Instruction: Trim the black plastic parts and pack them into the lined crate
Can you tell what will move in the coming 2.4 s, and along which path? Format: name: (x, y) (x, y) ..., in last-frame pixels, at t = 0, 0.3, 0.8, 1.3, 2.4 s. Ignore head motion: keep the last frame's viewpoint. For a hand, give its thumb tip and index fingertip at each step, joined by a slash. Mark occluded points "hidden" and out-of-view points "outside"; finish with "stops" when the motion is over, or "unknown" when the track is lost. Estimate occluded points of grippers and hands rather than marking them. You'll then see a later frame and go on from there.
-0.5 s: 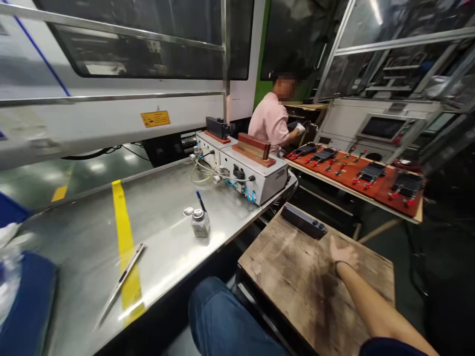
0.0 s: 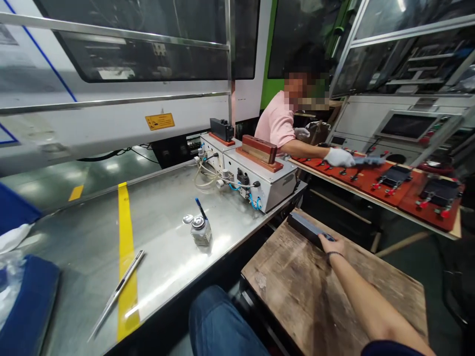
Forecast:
black plastic housing: (287, 258) (263, 280) outside outside outside
silver utility knife: (119, 291) (119, 291) (119, 291) (143, 304) outside

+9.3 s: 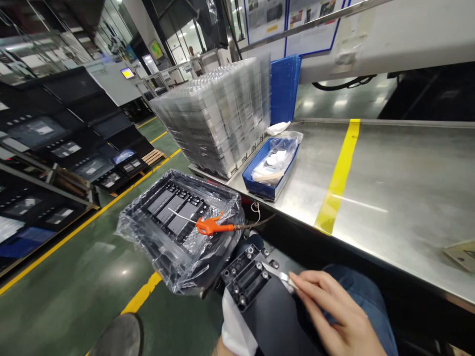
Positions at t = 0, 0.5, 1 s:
silver utility knife: (287, 280) (292, 272) (303, 271)
left hand: (237, 287)/(246, 279) (245, 298)/(237, 273) (258, 296)/(260, 271)

